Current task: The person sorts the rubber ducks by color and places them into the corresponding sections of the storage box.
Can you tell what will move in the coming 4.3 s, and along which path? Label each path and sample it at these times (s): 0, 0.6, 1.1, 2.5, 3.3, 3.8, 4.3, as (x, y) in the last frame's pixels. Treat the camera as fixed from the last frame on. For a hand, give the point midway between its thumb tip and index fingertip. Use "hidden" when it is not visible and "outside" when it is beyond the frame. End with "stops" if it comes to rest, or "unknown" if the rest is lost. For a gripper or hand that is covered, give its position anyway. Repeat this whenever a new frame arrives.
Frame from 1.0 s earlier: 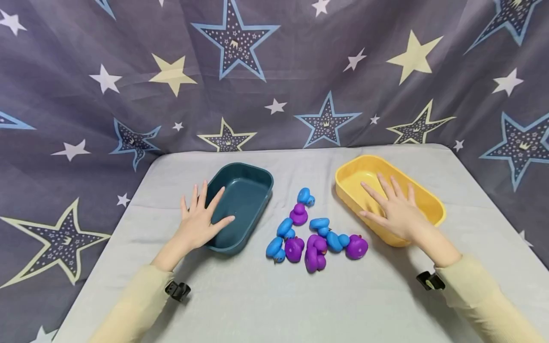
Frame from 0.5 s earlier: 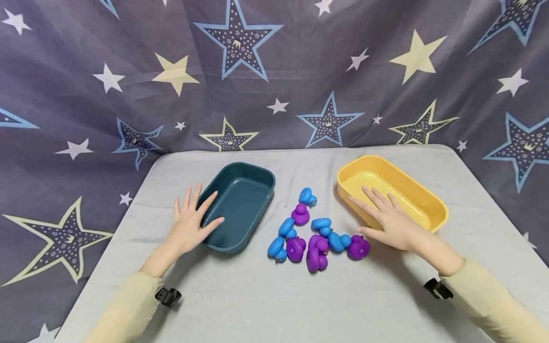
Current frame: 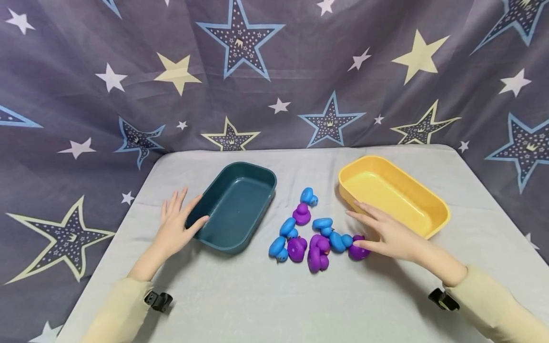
purple rubber duck: (359, 249) (359, 249) (360, 248) (359, 251) (357, 237) (347, 228) (331, 218)
left hand: (200, 206) (188, 206) (186, 210) stops
right hand: (345, 228) (349, 242) (352, 246) (354, 249) (353, 237) (345, 228) (327, 219)

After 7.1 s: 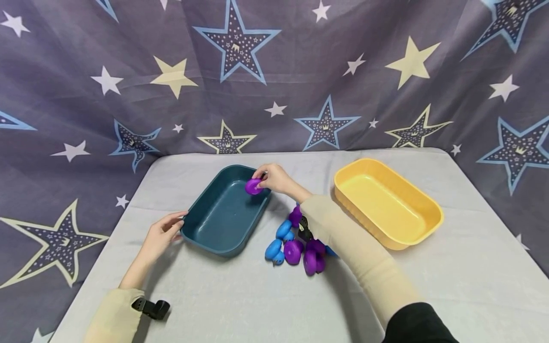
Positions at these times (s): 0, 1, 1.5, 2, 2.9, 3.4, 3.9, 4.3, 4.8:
right hand: (251, 182) (264, 187) (276, 199) (287, 214) (299, 246) (303, 260) (304, 264) (305, 265) (304, 268)

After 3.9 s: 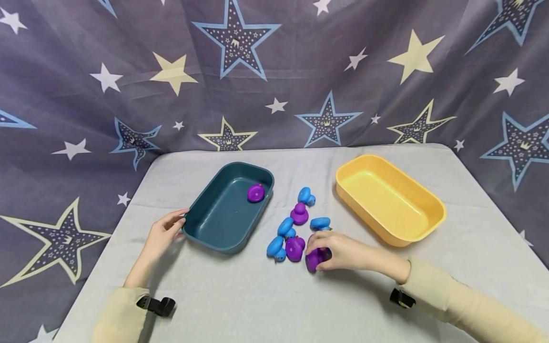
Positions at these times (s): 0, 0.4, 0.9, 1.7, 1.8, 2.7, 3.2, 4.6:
purple rubber duck: (315, 260) (316, 261) (315, 263) (315, 265) (314, 264) (310, 259) (306, 248) (268, 214)
right hand: (305, 261) (306, 262) (306, 266) (304, 268) (304, 269) (304, 264) (300, 252) (261, 216)

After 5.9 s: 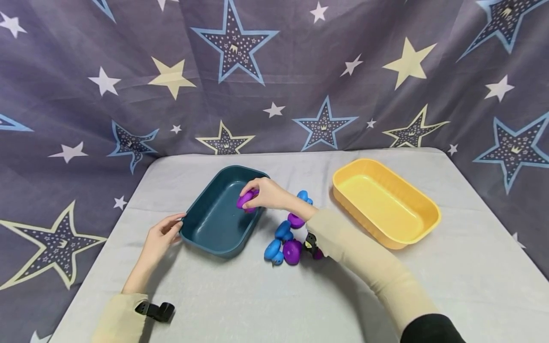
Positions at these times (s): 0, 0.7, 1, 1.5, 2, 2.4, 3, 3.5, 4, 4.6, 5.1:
purple rubber duck: (246, 201) (246, 203) (245, 204) (211, 212) stops
right hand: (237, 201) (238, 204) (238, 204) (237, 205) (238, 204) (245, 207) (257, 209) (269, 217) (283, 225) (295, 237) (302, 245)

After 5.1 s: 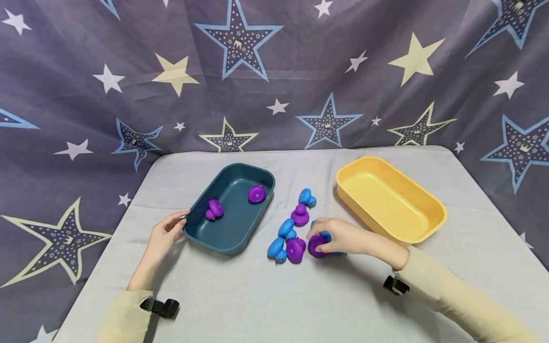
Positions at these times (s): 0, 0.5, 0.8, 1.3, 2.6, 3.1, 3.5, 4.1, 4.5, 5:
purple rubber duck: (318, 246) (319, 246) (319, 247) (320, 246) (317, 246) (314, 241) (308, 234) (295, 221) (281, 211) (268, 206)
right hand: (306, 244) (311, 250) (311, 250) (312, 250) (310, 248) (308, 243) (304, 236) (290, 223) (276, 214) (263, 208)

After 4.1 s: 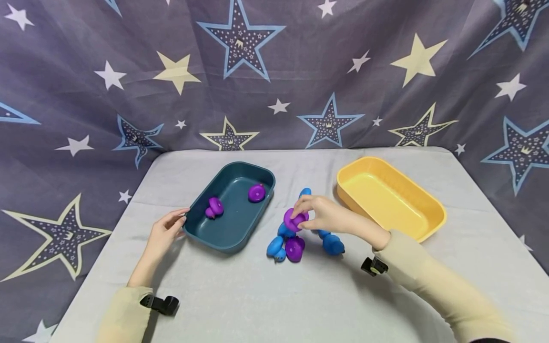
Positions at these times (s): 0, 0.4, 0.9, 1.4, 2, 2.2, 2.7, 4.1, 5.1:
purple rubber duck: (295, 220) (281, 210) (268, 205) (256, 203) (247, 202) (245, 203) (242, 206) (244, 216) (244, 216)
right hand: (289, 223) (276, 213) (262, 207) (250, 204) (241, 201) (239, 202) (237, 203) (237, 204) (247, 201)

